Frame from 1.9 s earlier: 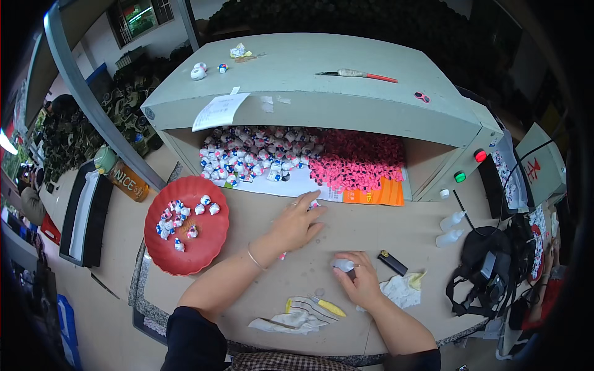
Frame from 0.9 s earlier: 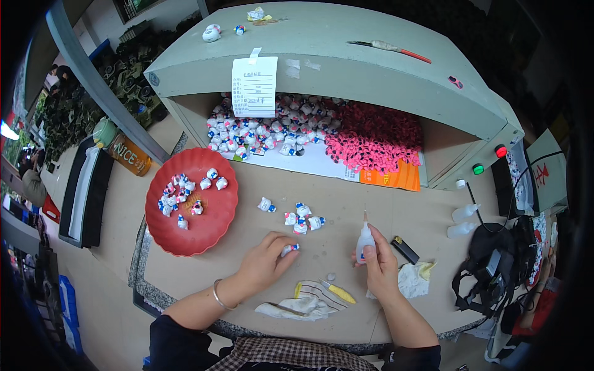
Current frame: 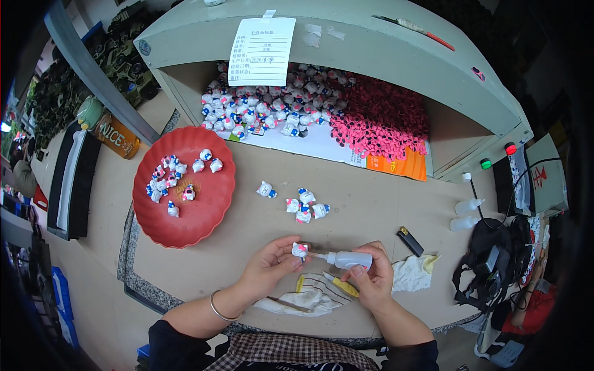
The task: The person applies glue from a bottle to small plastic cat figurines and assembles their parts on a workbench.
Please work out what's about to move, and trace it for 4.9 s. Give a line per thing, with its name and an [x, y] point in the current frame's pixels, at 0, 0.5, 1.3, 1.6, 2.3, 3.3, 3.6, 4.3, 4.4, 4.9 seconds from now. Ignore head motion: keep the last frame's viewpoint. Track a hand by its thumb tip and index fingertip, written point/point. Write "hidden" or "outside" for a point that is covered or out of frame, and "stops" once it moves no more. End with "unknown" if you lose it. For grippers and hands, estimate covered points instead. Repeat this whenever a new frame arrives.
translucent glue bottle: [350, 260] [352, 264] [351, 262] [348, 264] [350, 265] [348, 264] [346, 265] [345, 266] [346, 267] [382, 235]
right hand: [353, 265]/[356, 251] [353, 268]/[359, 255] [352, 265]/[357, 254] [347, 267]/[353, 256] [348, 268]/[356, 258] [346, 268]/[353, 257] [343, 270]/[350, 258] [342, 271]/[350, 260] [344, 271]/[351, 261] [375, 242]/[384, 228]

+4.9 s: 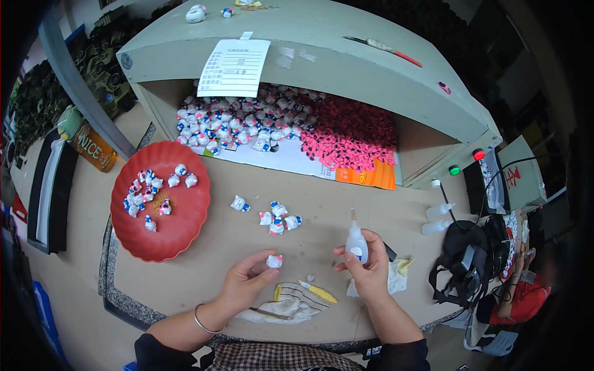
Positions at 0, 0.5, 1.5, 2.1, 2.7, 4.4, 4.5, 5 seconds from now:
translucent glue bottle: [355, 243] [333, 178] [313, 271] [312, 275] [307, 273] [326, 272] [327, 274] [323, 270]
white and blue cat figurine: [239, 204] [239, 204] [239, 204] [239, 204] [239, 204] [273, 262] stops
left hand: [276, 273]/[275, 252] [275, 272]/[274, 250] [281, 280]/[283, 259] [275, 279]/[282, 262] [269, 274]/[278, 259] [269, 271]/[273, 251] [266, 269]/[271, 250] unknown
right hand: [349, 250]/[357, 236] [337, 181]/[338, 174] [288, 276]/[293, 275] [287, 279]/[287, 269] [286, 277]/[286, 267] [327, 276]/[329, 263] [327, 277]/[330, 265] [323, 273]/[328, 263]

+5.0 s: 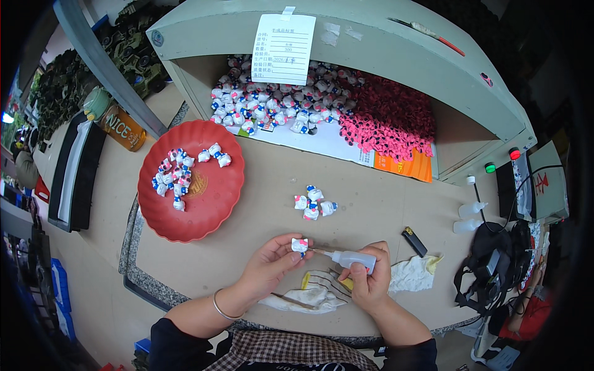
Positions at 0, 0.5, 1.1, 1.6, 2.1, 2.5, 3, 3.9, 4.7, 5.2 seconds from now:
translucent glue bottle: [354, 261] [352, 261] [349, 264] [353, 264] [350, 263] [351, 263] [352, 264] [391, 172] [384, 229] [350, 256]
white and blue cat figurine: [301, 248] [301, 248] [300, 246] [302, 247] [304, 248] [304, 249] [301, 247] [300, 249] [302, 250] [308, 260]
tiny pink and black plastic part: hidden hidden hidden hidden hidden hidden hidden hidden [355, 227] [323, 250]
right hand: [353, 263]/[359, 253] [350, 263]/[356, 253] [347, 266]/[354, 256] [351, 265]/[357, 257] [348, 264]/[354, 255] [348, 265]/[355, 256] [348, 267]/[355, 258] [394, 177]/[396, 166] [363, 228]/[363, 224] [329, 257]/[330, 250]

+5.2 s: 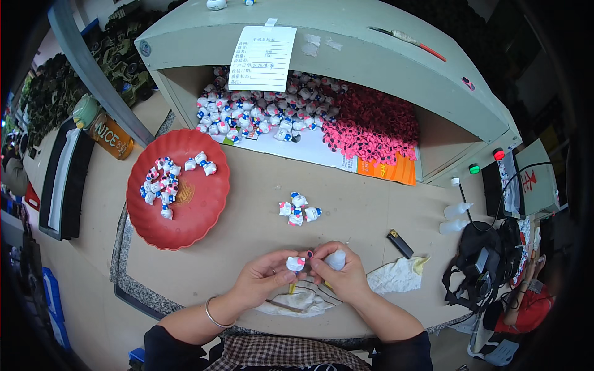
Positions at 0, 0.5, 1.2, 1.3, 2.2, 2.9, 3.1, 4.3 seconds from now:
translucent glue bottle: [336, 260] [351, 261] [329, 265] [326, 262] [319, 268] [348, 236] [348, 236] [342, 264]
white and blue cat figurine: [285, 209] [285, 209] [285, 209] [285, 209] [285, 209] [284, 203] [284, 202] [285, 249]
white and blue cat figurine: [298, 199] [298, 199] [298, 199] [298, 199] [298, 199] [293, 195] [273, 209] [267, 256]
white and blue cat figurine: [296, 218] [296, 218] [296, 218] [296, 218] [296, 218] [296, 213] [292, 223] [268, 276]
tiny pink and black plastic part: [309, 254] [318, 257] [300, 264] [298, 262] [297, 261] hidden hidden hidden
left hand: [289, 273]/[296, 252] [291, 268]/[294, 247] [292, 272]/[297, 252] [291, 270]/[296, 251] [284, 265]/[291, 248] [295, 215]/[306, 194] [288, 214]/[290, 201] [280, 257]/[285, 239]
right hand: [315, 261]/[316, 255] [327, 259]/[326, 254] [304, 266]/[307, 261] [303, 264]/[306, 257] [301, 267]/[301, 255] [336, 239]/[338, 223] [336, 240]/[338, 224] [340, 268]/[346, 256]

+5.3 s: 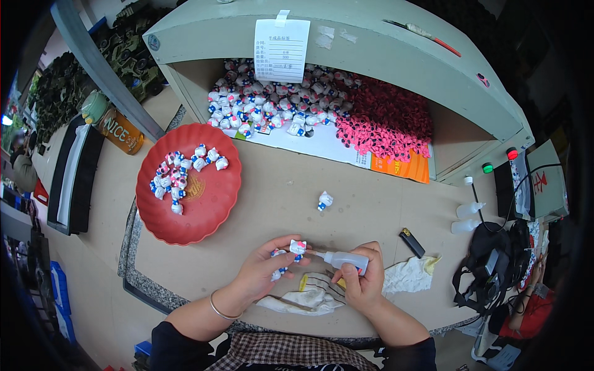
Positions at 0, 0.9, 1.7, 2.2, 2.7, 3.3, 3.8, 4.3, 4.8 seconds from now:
translucent glue bottle: [347, 262] [352, 263] [347, 263] [348, 264] [406, 205] [400, 200] [354, 260] [345, 263] [338, 260]
white and blue cat figurine: [298, 248] [299, 247] [302, 249] [299, 246] [297, 248] [296, 248] [303, 250] [308, 256] [306, 258]
white and blue cat figurine: [278, 254] [280, 254] [282, 256] [280, 254] [279, 256] [278, 255] [284, 258] [288, 263] [289, 263]
tiny pink and black plastic part: hidden hidden hidden hidden hidden [386, 192] [328, 256] [311, 262] [311, 259]
left hand: [291, 257]/[299, 238] [293, 256]/[297, 236] [296, 259]/[300, 239] [295, 257]/[297, 237] [294, 258]/[296, 238] [291, 258]/[293, 238] [299, 262]/[302, 240] [303, 266]/[308, 246] [303, 268]/[309, 248]
right hand: [344, 264]/[351, 253] [347, 266]/[355, 256] [342, 266]/[350, 257] [344, 266]/[353, 258] [389, 205]/[394, 195] [385, 200]/[386, 194] [332, 259]/[330, 255] [320, 264]/[325, 257] [315, 263]/[315, 252]

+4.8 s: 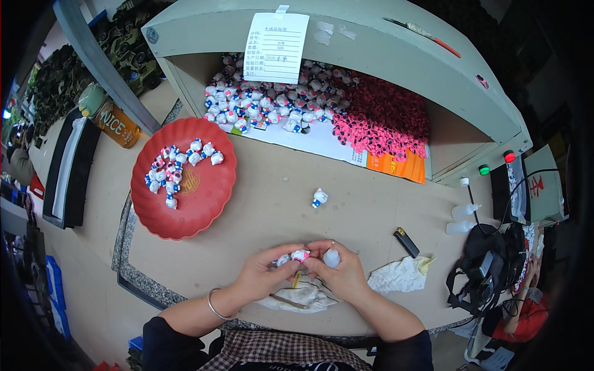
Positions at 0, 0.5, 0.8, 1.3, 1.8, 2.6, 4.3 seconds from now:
translucent glue bottle: [331, 258] [329, 259] [333, 255] [339, 240] [341, 245] [346, 262] [342, 262]
white and blue cat figurine: [300, 255] [300, 254] [278, 233] hidden hidden hidden hidden
white and blue cat figurine: [282, 261] [281, 258] [268, 257] [287, 250] [293, 249] stops
white and blue cat figurine: hidden [279, 276] [262, 266] [275, 274] stops
tiny pink and black plastic part: [304, 257] [305, 257] [282, 234] hidden hidden hidden hidden
left hand: [297, 266]/[303, 246] [292, 259]/[303, 246] [266, 239]/[276, 224] [289, 255]/[295, 236] [286, 249]/[295, 239] [286, 257]/[293, 238] [287, 256]/[294, 237]
right hand: [308, 261]/[309, 250] [307, 262]/[308, 255] [312, 258]/[316, 243] [331, 250]/[334, 219] [340, 254]/[340, 230] [344, 271]/[350, 256] [341, 264]/[347, 255]

